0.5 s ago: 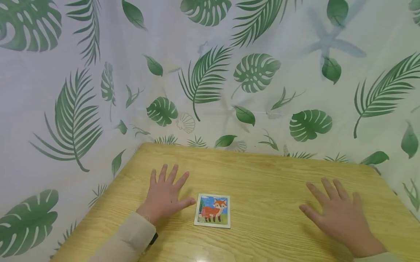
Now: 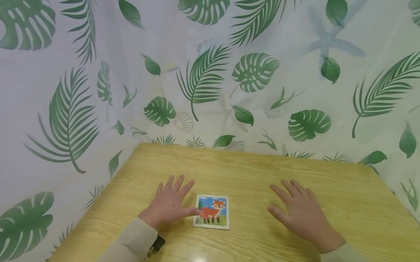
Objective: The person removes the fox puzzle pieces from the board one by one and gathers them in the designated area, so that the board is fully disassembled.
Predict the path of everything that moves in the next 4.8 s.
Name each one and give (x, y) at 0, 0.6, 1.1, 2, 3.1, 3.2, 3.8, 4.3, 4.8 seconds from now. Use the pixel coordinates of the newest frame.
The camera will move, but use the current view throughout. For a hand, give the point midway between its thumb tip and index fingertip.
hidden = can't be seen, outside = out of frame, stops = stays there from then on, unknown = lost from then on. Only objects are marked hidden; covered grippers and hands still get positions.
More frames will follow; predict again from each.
fox face corner puzzle piece: (220, 204) (220, 204) (220, 204) (223, 206) (224, 205) (224, 204) (232, 205) (260, 202) (276, 204)
left hand: (205, 189) (215, 197) (219, 205) (223, 209) unknown
right hand: (271, 191) (242, 194) (227, 197) (228, 201) (227, 198) (227, 198) (238, 195) (262, 192) (275, 194)

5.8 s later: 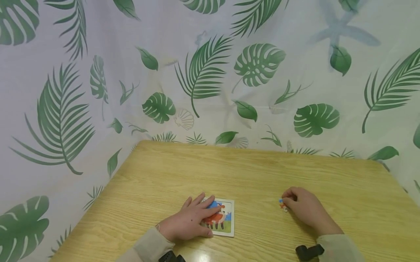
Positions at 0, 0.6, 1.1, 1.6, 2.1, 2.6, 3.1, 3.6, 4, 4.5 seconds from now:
right hand: (282, 193) (281, 191) (280, 191) (264, 193) (245, 197) (232, 198) (228, 200) (227, 200) stops

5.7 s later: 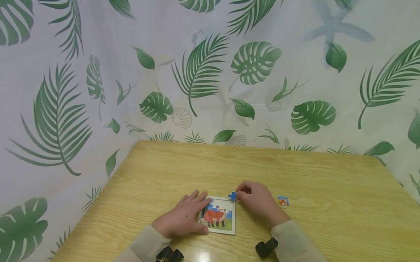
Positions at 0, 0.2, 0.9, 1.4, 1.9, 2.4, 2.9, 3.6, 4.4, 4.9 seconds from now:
white square fox puzzle board: (217, 215) (217, 215) hidden hidden (216, 214) (211, 213) (207, 213) (204, 213) stops
sky and fox ear puzzle piece: (234, 196) (240, 196) (261, 197) stops
sky and treetop corner puzzle piece: (209, 205) (209, 205) (209, 205) (209, 205) (209, 205) (209, 205) (209, 205) (209, 205) (197, 199) (196, 199)
right hand: (240, 188) (246, 188) (264, 188) (261, 188) (260, 188) (234, 193) (214, 195) (207, 196) (204, 195) (203, 194)

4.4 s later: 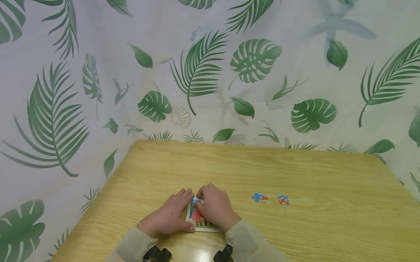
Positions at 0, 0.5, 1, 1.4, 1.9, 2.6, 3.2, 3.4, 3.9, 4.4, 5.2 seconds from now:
sky and treetop corner puzzle piece: (196, 202) (196, 203) (195, 204) (195, 204) (193, 205) (199, 201) (227, 196) (231, 195) (236, 196) (237, 197) hidden
right hand: (204, 195) (203, 194) (203, 193) (203, 193) (201, 192) (207, 188) (232, 185) (236, 185) (241, 186) (242, 186) (234, 193)

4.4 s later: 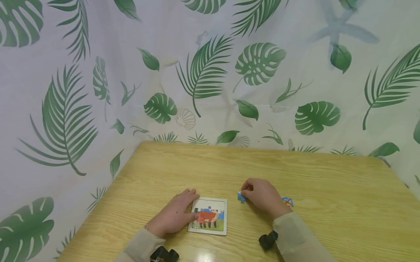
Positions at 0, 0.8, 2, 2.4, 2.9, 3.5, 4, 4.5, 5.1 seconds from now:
fox chest and sky puzzle piece: (219, 215) (219, 215) (219, 215) (219, 215) (218, 214) (218, 213) (217, 213) (218, 212) (231, 211)
right hand: (246, 188) (238, 194) (224, 209) (224, 209) (226, 205) (224, 205) (225, 206) (225, 202) (237, 200)

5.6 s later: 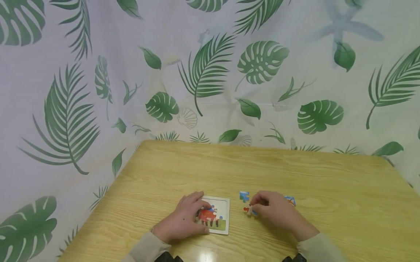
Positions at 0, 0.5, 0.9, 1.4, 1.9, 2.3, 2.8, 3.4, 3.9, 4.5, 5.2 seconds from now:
fox chest and sky puzzle piece: (250, 211) (267, 212) (286, 215) (292, 220) stops
left hand: (217, 212) (216, 212) (216, 211) (216, 212) (213, 208) (213, 203) stops
right hand: (254, 200) (269, 201) (286, 203) (291, 208) (291, 208) (290, 206) (274, 203) (243, 205) (224, 201) (219, 202) (219, 204)

